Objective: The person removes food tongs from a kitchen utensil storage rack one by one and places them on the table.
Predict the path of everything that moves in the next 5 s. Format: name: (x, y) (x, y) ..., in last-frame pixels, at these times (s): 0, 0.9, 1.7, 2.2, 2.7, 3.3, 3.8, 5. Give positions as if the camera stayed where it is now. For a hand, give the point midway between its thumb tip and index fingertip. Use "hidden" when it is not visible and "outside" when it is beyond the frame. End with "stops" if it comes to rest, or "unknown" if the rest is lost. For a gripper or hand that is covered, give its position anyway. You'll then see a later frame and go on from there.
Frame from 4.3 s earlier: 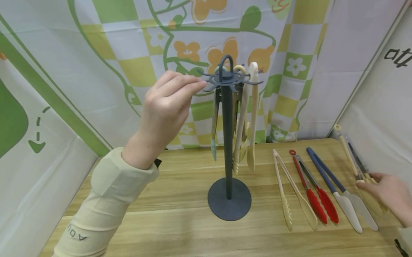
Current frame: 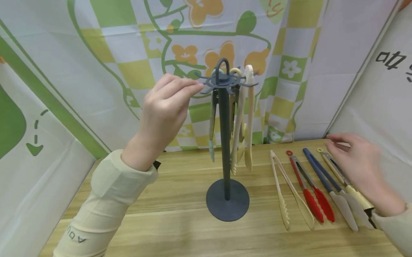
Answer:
right hand: (317, 141) (308, 127) (305, 107) (294, 98) (276, 100) (238, 93) (227, 94) (237, 95)

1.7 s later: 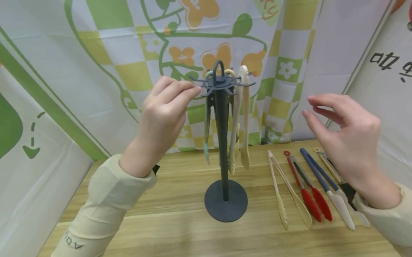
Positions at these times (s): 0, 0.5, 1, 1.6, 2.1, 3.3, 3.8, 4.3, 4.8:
left hand: (186, 89) (186, 90) (187, 90) (187, 90) (187, 90) (185, 93) (192, 112) (201, 122) (202, 124)
right hand: (300, 108) (289, 99) (272, 100) (234, 94) (223, 95) (233, 96) (237, 95) stops

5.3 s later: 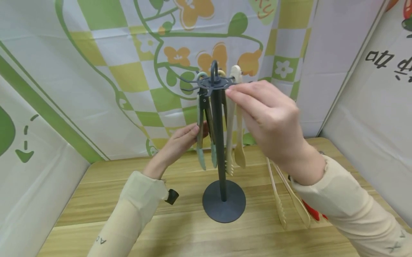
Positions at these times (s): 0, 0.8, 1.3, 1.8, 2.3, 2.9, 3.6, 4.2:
left hand: (198, 126) (199, 129) (200, 132) (200, 134) (198, 134) (197, 135) (196, 134) (192, 129)
right hand: (224, 94) (225, 92) (227, 94) (228, 93) (234, 90) stops

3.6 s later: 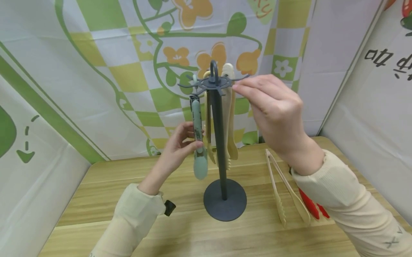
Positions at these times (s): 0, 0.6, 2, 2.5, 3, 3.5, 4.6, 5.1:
mint green tongs: (198, 129) (195, 125) (180, 145) (174, 157) (170, 170) (168, 182) (168, 197) (168, 198)
left hand: (196, 134) (192, 129) (177, 148) (172, 157) (168, 166) (165, 177) (165, 189) (165, 190)

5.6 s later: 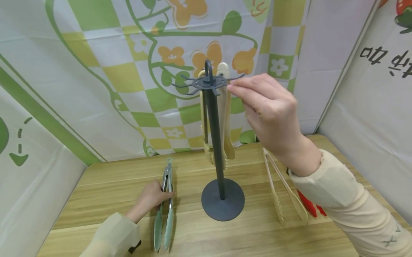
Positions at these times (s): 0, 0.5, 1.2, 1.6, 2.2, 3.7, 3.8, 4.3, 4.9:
left hand: (165, 195) (168, 196) (169, 197) (170, 197) (172, 179) (201, 128) (201, 127) stops

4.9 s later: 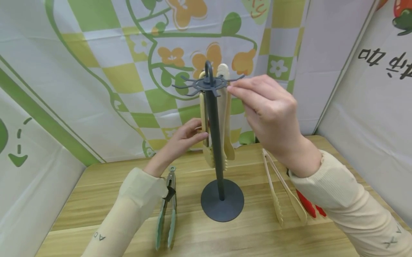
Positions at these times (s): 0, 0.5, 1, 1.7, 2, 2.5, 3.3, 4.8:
yellow silicone and steel tongs: (204, 121) (204, 122) (201, 123) (198, 124) (197, 124) (196, 125) (195, 127) (193, 131)
left hand: (204, 129) (200, 129) (199, 130) (195, 132) (194, 133) (194, 135) (191, 137) (192, 141)

